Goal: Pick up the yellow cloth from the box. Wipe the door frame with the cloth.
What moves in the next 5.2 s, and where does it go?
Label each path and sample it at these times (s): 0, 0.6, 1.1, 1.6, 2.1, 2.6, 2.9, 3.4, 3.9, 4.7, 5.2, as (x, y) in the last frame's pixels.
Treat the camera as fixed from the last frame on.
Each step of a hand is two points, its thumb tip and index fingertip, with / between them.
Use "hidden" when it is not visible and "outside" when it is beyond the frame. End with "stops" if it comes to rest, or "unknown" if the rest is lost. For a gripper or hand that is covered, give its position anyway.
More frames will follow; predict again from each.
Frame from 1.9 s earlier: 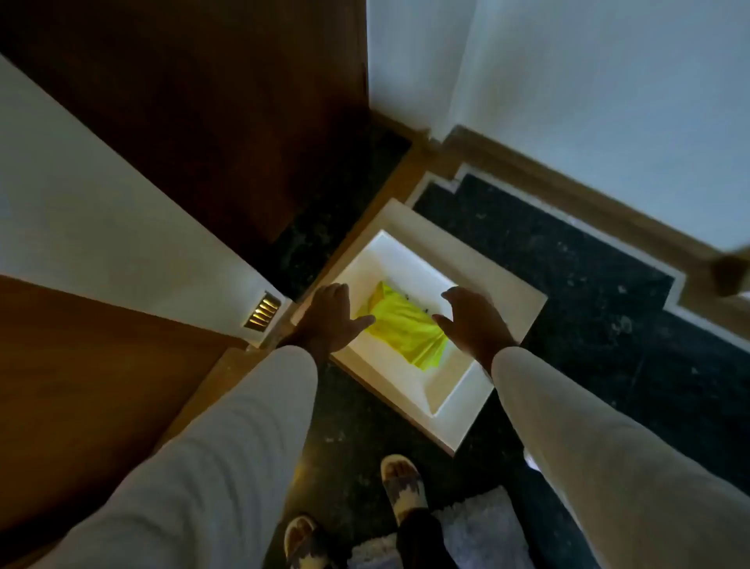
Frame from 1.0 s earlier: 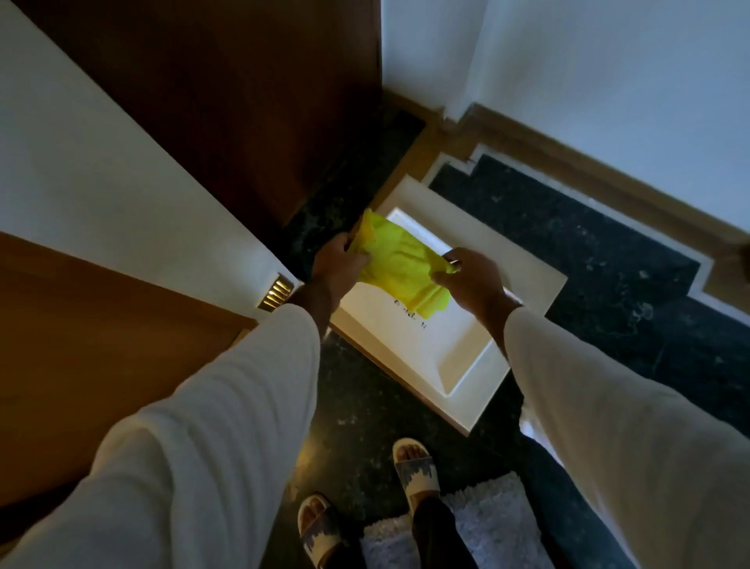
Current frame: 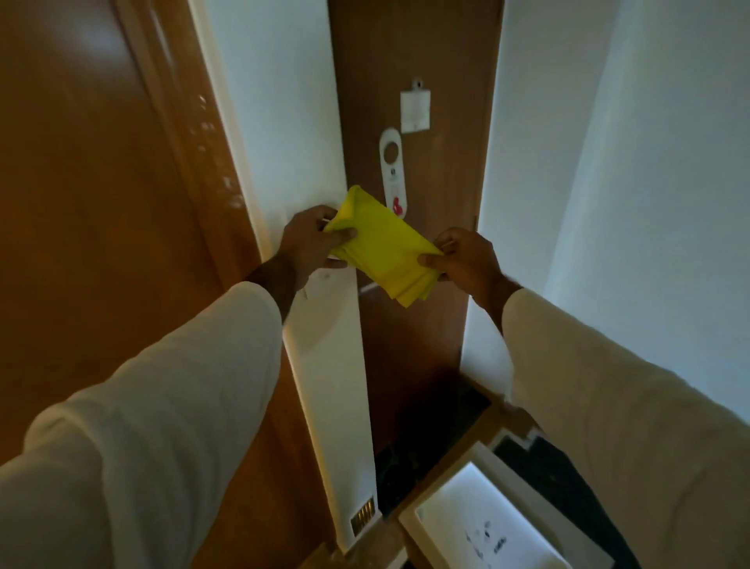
yellow cloth: (382, 246) (180, 45) (153, 17) (135, 8) outside (182, 134) (218, 218) outside (162, 70) outside (157, 64)
left hand: (355, 231)/(345, 225) outside outside outside (70, 34)/outside (76, 34)/outside (75, 31)/outside (75, 31)/outside stops
right hand: (421, 262)/(432, 252) (248, 104)/(252, 100) (208, 83)/(194, 56) (165, 29)/outside (131, 17)/outside (178, 150)/(193, 109) (212, 233)/(227, 209) outside (164, 96)/(167, 35) outside (162, 95)/(163, 30)

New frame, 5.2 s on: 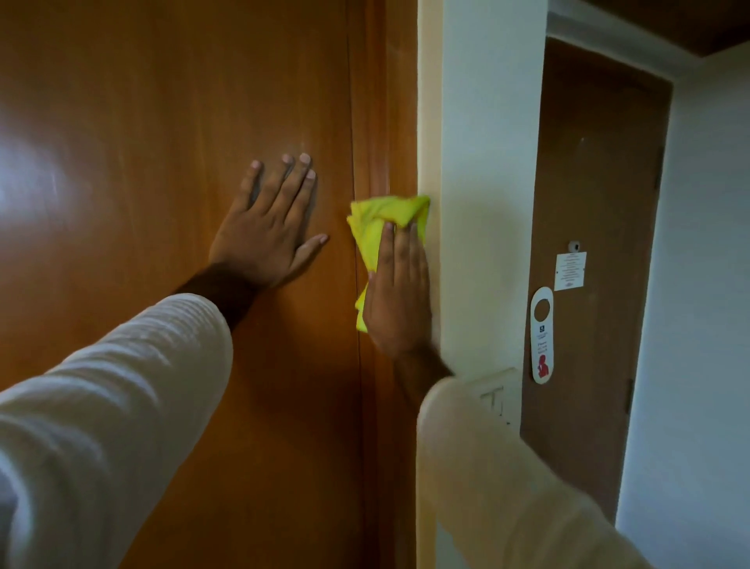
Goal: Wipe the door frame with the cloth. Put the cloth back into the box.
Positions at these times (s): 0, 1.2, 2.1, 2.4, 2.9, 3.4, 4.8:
yellow cloth: (382, 252) (386, 285) (382, 170) (384, 246) (379, 239) (380, 252) outside
left hand: (327, 231)/(307, 163) (328, 230)/(307, 161) (327, 230)/(307, 163) (327, 232)/(306, 164) (365, 222)/(350, 199) (376, 221)/(382, 211) outside
right hand: (373, 273)/(393, 225) (376, 303)/(394, 261) (381, 180)/(394, 138) (367, 262)/(392, 217) (353, 275)/(393, 218) (364, 264)/(389, 217) outside

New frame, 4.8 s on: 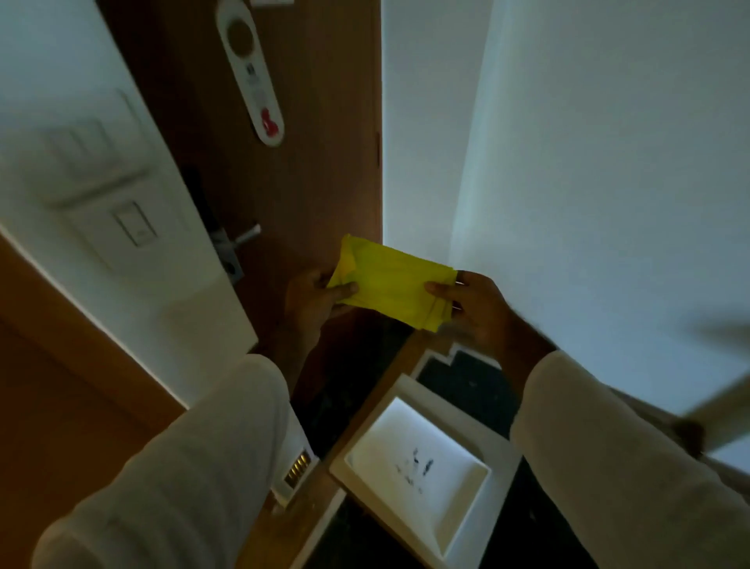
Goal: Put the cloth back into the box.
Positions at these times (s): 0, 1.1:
yellow cloth: (394, 283) (420, 476)
left hand: (355, 287)/(346, 275) (398, 471)/(385, 463)
right hand: (429, 291)/(432, 282) (440, 485)/(456, 474)

